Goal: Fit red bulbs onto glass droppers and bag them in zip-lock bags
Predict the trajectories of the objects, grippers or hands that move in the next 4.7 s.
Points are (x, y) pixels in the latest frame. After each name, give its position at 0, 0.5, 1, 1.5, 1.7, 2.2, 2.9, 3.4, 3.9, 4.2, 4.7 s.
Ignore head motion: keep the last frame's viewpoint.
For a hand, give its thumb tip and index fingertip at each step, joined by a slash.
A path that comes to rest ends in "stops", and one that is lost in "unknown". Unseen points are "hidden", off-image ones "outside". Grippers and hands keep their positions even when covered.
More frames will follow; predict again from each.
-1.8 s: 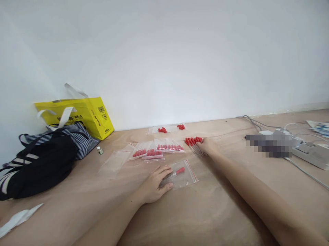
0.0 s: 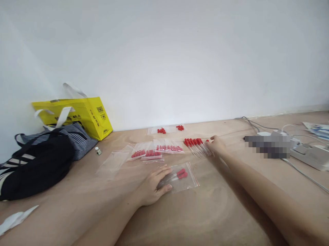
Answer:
glass dropper with red bulb: (209, 146) (206, 150) (196, 162) (177, 172) (177, 173) (177, 173) (177, 173) hidden hidden hidden hidden
glass dropper with red bulb: hidden hidden hidden hidden (189, 147) (189, 145) (203, 157) (192, 164) (179, 172) stops
right hand: (206, 144)/(209, 141) (207, 144)/(207, 140) (196, 161)/(201, 160) (188, 172)/(189, 178) (192, 164)/(193, 167) (190, 147)/(191, 145) (200, 156)/(207, 149) (192, 162)/(196, 160) (186, 170)/(183, 176) (195, 155)/(193, 156) (191, 149)/(190, 149)

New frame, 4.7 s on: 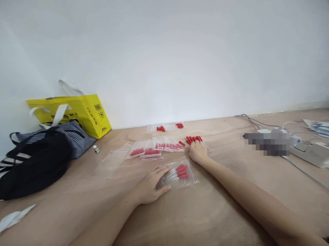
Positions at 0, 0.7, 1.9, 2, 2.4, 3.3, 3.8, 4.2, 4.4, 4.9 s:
clear zip-lock bag: (179, 175) (179, 175) (177, 175) (178, 175) (177, 174) (178, 176) (176, 173) (180, 167) stops
glass dropper with red bulb: (186, 146) (202, 160) (180, 173) (180, 173) hidden hidden hidden hidden hidden hidden
left hand: (170, 187)/(172, 169) (170, 187)/(173, 169) (170, 186)/(172, 169) (170, 186)/(172, 169) (170, 187)/(173, 169) (168, 186)/(175, 171) (173, 186)/(181, 174) (173, 192)/(180, 181) (172, 185)/(176, 185) (170, 181)/(173, 179)
right hand: (190, 147)/(190, 147) (200, 157)/(200, 158) (189, 179)/(191, 178) (189, 179)/(191, 180) (187, 176)/(183, 165) (190, 169)/(186, 171) (193, 172)/(186, 171) (191, 181)/(191, 184) (192, 186)/(187, 179) (193, 177)/(192, 179)

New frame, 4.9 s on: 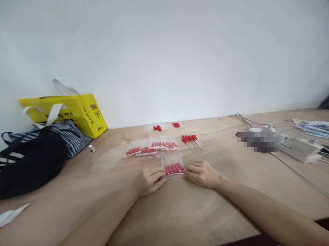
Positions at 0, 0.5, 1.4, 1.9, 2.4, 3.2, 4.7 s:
clear zip-lock bag: (173, 164) (172, 162) (172, 162) (174, 166) (184, 140) (173, 140) (173, 140)
clear zip-lock bag: hidden hidden hidden hidden (108, 162) (168, 185) (174, 174)
left hand: (164, 178)/(168, 176) (164, 175)/(168, 176) (162, 175)/(166, 175) (161, 178)/(164, 173) (115, 168)/(108, 162) (153, 206)/(165, 192) (169, 185)/(170, 168)
right hand: (187, 174)/(187, 176) (185, 173)/(184, 173) (185, 172)/(184, 174) (188, 170)/(181, 170) (189, 142)/(186, 141) (182, 175)/(180, 173) (184, 138)/(185, 137)

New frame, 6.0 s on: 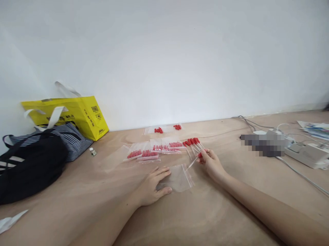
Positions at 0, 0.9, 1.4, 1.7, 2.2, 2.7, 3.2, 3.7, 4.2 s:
glass dropper with red bulb: (195, 161) (174, 177) (174, 177) (174, 177) (174, 177) (174, 177) (174, 177) hidden hidden
glass dropper with red bulb: hidden (196, 144) (197, 141) (198, 162) (195, 163) (185, 172) (176, 182) (176, 177) (176, 177)
right hand: (201, 150)/(202, 153) (191, 146)/(193, 145) (192, 144)/(198, 133) (195, 159)/(201, 149) (195, 160)/(199, 159) (184, 175)/(185, 175) (183, 184)/(182, 180) (191, 154)/(190, 153) (192, 150)/(193, 137)

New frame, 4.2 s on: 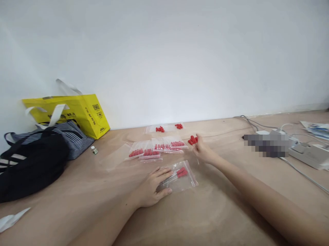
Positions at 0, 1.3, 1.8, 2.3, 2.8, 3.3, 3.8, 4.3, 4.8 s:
glass dropper with red bulb: (194, 144) (176, 172) (176, 172) hidden hidden hidden hidden hidden hidden
glass dropper with red bulb: hidden (193, 145) (196, 152) (199, 161) (188, 173) (179, 180) (181, 182) (181, 182) hidden
glass dropper with red bulb: hidden hidden hidden hidden hidden hidden (196, 143) (201, 159) (190, 169)
right hand: (194, 149)/(195, 136) (195, 155)/(193, 157) unknown

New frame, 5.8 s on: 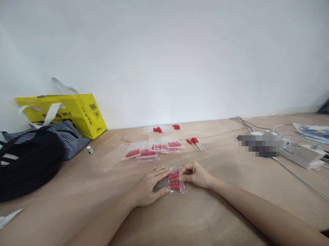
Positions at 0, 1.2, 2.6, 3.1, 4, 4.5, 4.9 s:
clear zip-lock bag: (172, 180) (172, 179) (167, 173) (165, 169) (168, 173) (200, 144) (177, 144)
clear zip-lock bag: hidden hidden hidden hidden (111, 161) (111, 160) (102, 177)
left hand: (168, 190)/(172, 171) (166, 179)/(174, 172) (160, 191)/(164, 191) (171, 185)/(174, 184) (163, 192)/(165, 191) (121, 162)/(113, 155) (107, 194)/(104, 185)
right hand: (177, 180)/(180, 179) (190, 179)/(185, 170) (186, 181)/(186, 182) (178, 183)/(178, 186) (183, 179)/(182, 180) (209, 143)/(209, 145) (187, 144)/(187, 145)

